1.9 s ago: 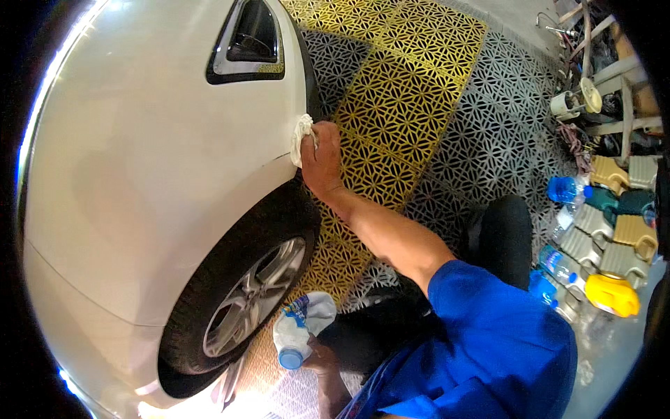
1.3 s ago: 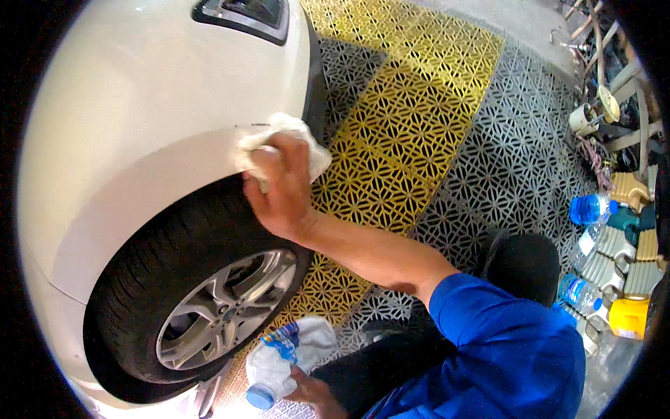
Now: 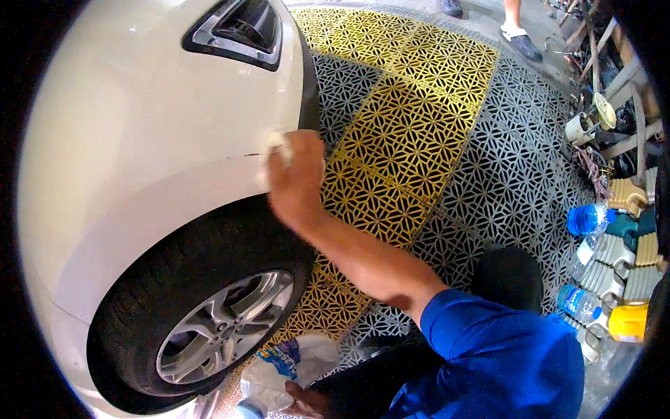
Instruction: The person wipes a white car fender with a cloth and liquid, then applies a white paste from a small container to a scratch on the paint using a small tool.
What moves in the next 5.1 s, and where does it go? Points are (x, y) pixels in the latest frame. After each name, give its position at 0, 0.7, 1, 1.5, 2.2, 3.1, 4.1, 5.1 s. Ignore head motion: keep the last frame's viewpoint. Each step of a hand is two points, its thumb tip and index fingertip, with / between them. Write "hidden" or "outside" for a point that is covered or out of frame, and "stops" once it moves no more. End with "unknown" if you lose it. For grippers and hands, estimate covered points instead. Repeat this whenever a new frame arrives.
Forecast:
white cloth: (278, 153) (293, 166) (258, 163) (161, 231) (300, 142) (302, 125) (293, 168) hidden
crumpled plastic bottle: (287, 371) (287, 358) (288, 362) (300, 352) (272, 370) (271, 384) (278, 371) (346, 344)
blue bottle cap: (248, 412) (252, 397) (253, 401) (280, 389) (235, 406) outside (238, 412) (338, 376)
left hand: (287, 381)/(265, 380) (287, 373)/(264, 372) (288, 373)/(263, 373) (301, 365)/(285, 359) (268, 381)/(265, 388) (270, 390)/(257, 405) (276, 383)/(254, 382) (337, 368)/(326, 335)
right hand: (273, 154)/(283, 139) (273, 165)/(278, 156) (227, 181)/(236, 174) (231, 176)/(231, 159) (293, 144)/(301, 140) (267, 122)/(281, 116) (232, 172)/(244, 163) (463, 234)/(460, 232)

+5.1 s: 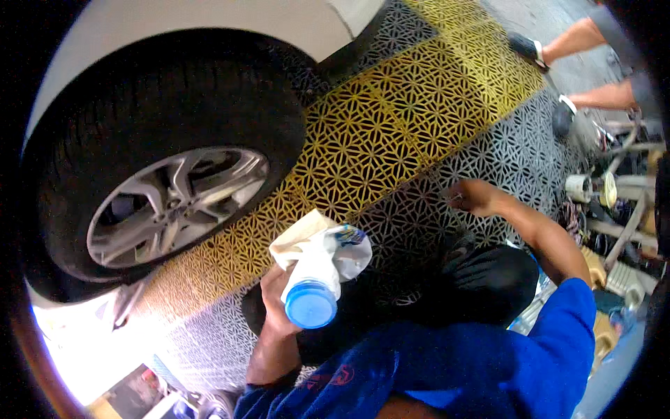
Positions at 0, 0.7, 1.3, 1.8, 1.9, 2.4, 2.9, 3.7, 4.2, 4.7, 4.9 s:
crumpled plastic bottle: (330, 267) (306, 269) (248, 312) (244, 296) (245, 302) (246, 300) (244, 299) (256, 292) (257, 293) (256, 292) (257, 286)
blue bottle cap: (310, 305) (272, 299) (206, 348) (196, 329) (197, 335) (197, 335) (194, 331) (209, 326) (215, 325) (210, 323) (209, 315)
beige paper tissue: (297, 237) (338, 150) (320, 4) outside (349, 36) (317, 47) (341, 29) (364, 54) outside (353, 23) outside
left hand: (313, 293)/(306, 250) (309, 284)/(295, 250) (251, 332)/(221, 316) (242, 320)/(212, 305) (241, 323)/(211, 308) (241, 322)/(210, 307) (240, 314)/(210, 298) (258, 312)/(217, 296) (258, 311)/(217, 300) (252, 310)/(219, 299) (253, 305)/(224, 289)
right hand: (456, 204)/(452, 202) (345, 134)/(335, 131) (318, 20)/(328, 14) (308, 12)/(311, 11) (350, 42)/(350, 41) (301, 56)/(306, 53) (337, 37)/(344, 35) (381, 46)/(370, 33) outside (345, 40)/(355, 25) (300, 28)/(316, 0)

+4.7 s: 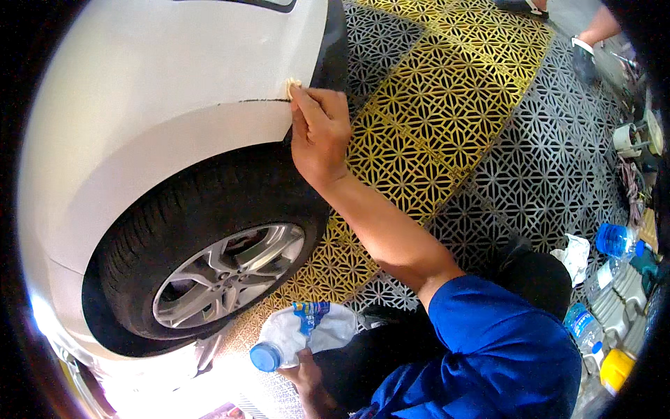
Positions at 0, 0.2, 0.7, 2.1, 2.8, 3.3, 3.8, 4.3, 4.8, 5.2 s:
crumpled plastic bottle: (305, 330) (304, 325) (305, 328) (305, 321) (357, 307) (464, 171) (442, 169) (434, 258) (435, 254) (437, 234)
blue bottle cap: (265, 357) (262, 351) (265, 355) (260, 341) (355, 277) (453, 146) (466, 154) hidden hidden hidden
beige paper tissue: (293, 88) (214, 109) (218, 106) (289, 114) hidden hidden hidden hidden hidden hidden
left hand: (301, 346)/(273, 338) (301, 341)/(275, 330) (302, 346)/(271, 338) (302, 336)/(275, 323) (355, 315)/(337, 289) (294, 324)/(288, 311) (310, 316)/(299, 300) (419, 282)/(418, 257) (419, 255)/(409, 240) (420, 225)/(410, 212)
right hand: (297, 106)/(294, 90) (236, 133)/(225, 113) (238, 127)/(229, 109) (292, 108)/(297, 97) (369, 315)/(367, 289) (473, 164)/(472, 149) (476, 185)/(478, 175) (434, 245)/(421, 225) (435, 244)/(431, 224) (441, 226)/(454, 221)

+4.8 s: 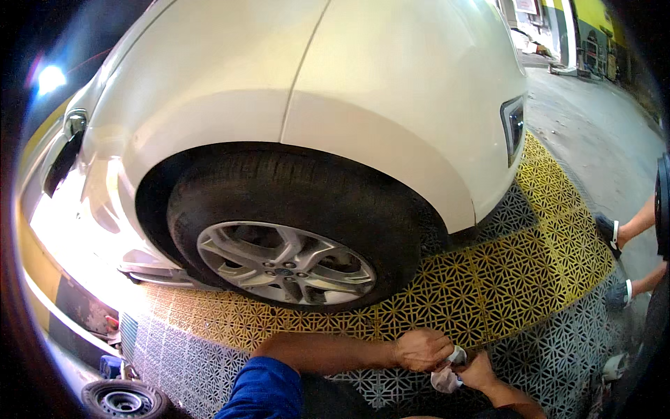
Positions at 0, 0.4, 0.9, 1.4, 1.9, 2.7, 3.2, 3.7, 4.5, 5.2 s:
crumpled plastic bottle: (448, 372) (456, 361) (453, 317) (465, 329) (483, 341) (494, 348) (496, 346) stops
blue bottle cap: hidden hidden (440, 305) (447, 319) (457, 335) (467, 340) (471, 341) stops
left hand: (443, 364)/(446, 349) (453, 347)/(452, 334) (445, 293)/(433, 293) (450, 328)/(449, 314) (454, 345)/(456, 331) (465, 349)/(468, 333) (467, 350)/(471, 333) (468, 352)/(473, 334) (470, 352)/(476, 335) (473, 355)/(478, 337)
right hand: (449, 367)/(455, 353) (460, 358)/(470, 361) (461, 332)/(466, 328) (476, 339)/(480, 336) (499, 348)/(500, 345) (507, 350)/(510, 351) (510, 348)/(514, 349) stops

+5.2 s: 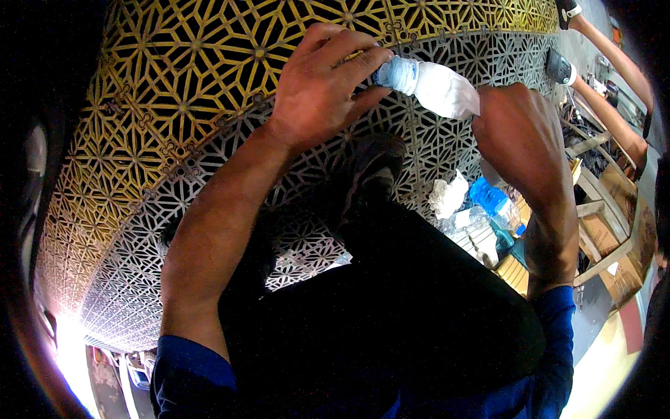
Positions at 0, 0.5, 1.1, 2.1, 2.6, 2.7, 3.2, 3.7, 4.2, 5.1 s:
crumpled plastic bottle: (445, 90) (454, 94) (442, 95) (470, 92) (477, 37) (464, 34) (454, 52) (449, 58) stops
blue bottle cap: (381, 72) (391, 73) (387, 77) (400, 57) (340, 32) (325, 36) (320, 44) stops
beige paper tissue: hidden hidden hidden hidden (467, 101) (455, 98) (446, 116) (437, 133) (389, 147) (369, 165)
left hand: (377, 94)/(389, 55) (385, 94)/(402, 55) (379, 91)/(394, 60) (390, 85)/(398, 36) (337, 58)/(323, 20) (321, 58)/(313, 27) (308, 74)/(293, 30) (359, 88)/(334, 44) (375, 153)/(363, 141) (356, 153)/(334, 153)
right hand: (489, 112)/(491, 115) (500, 127)/(503, 130) (490, 120)/(497, 122) (479, 109)/(488, 101) (470, 72)/(473, 51) (462, 61)/(466, 47) (440, 68)/(454, 41) (445, 97)/(463, 86) (388, 157)/(379, 143) (363, 183)/(354, 142)

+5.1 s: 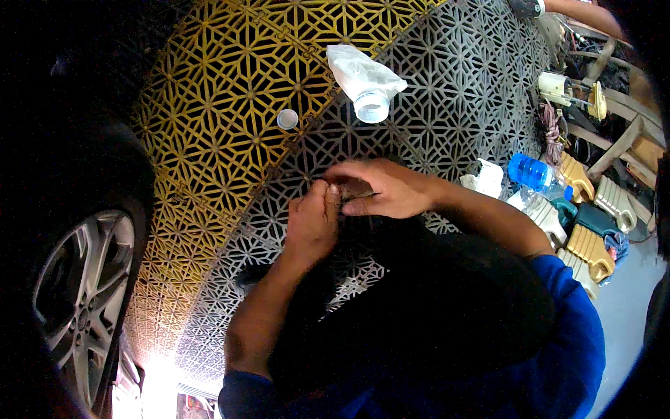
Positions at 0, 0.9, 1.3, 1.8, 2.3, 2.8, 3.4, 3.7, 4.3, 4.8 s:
blue bottle cap: (287, 119) (287, 119) (287, 119) (287, 119) (287, 121) (252, 129) hidden hidden hidden hidden
beige paper tissue: (352, 191) (335, 176) (331, 166) (343, 151) (349, 172) (427, 81) hidden hidden hidden hidden
left hand: (336, 186)/(330, 191) (313, 168)/(307, 179) (310, 158)/(308, 172) (313, 149)/(301, 157) (301, 126)/(272, 122) (285, 151)/(215, 114) unknown
right hand: (344, 206)/(332, 179) (326, 184)/(324, 175) (326, 175)/(324, 166) (333, 157)/(333, 149) (346, 181)/(345, 169) (397, 104)/(390, 50) unknown

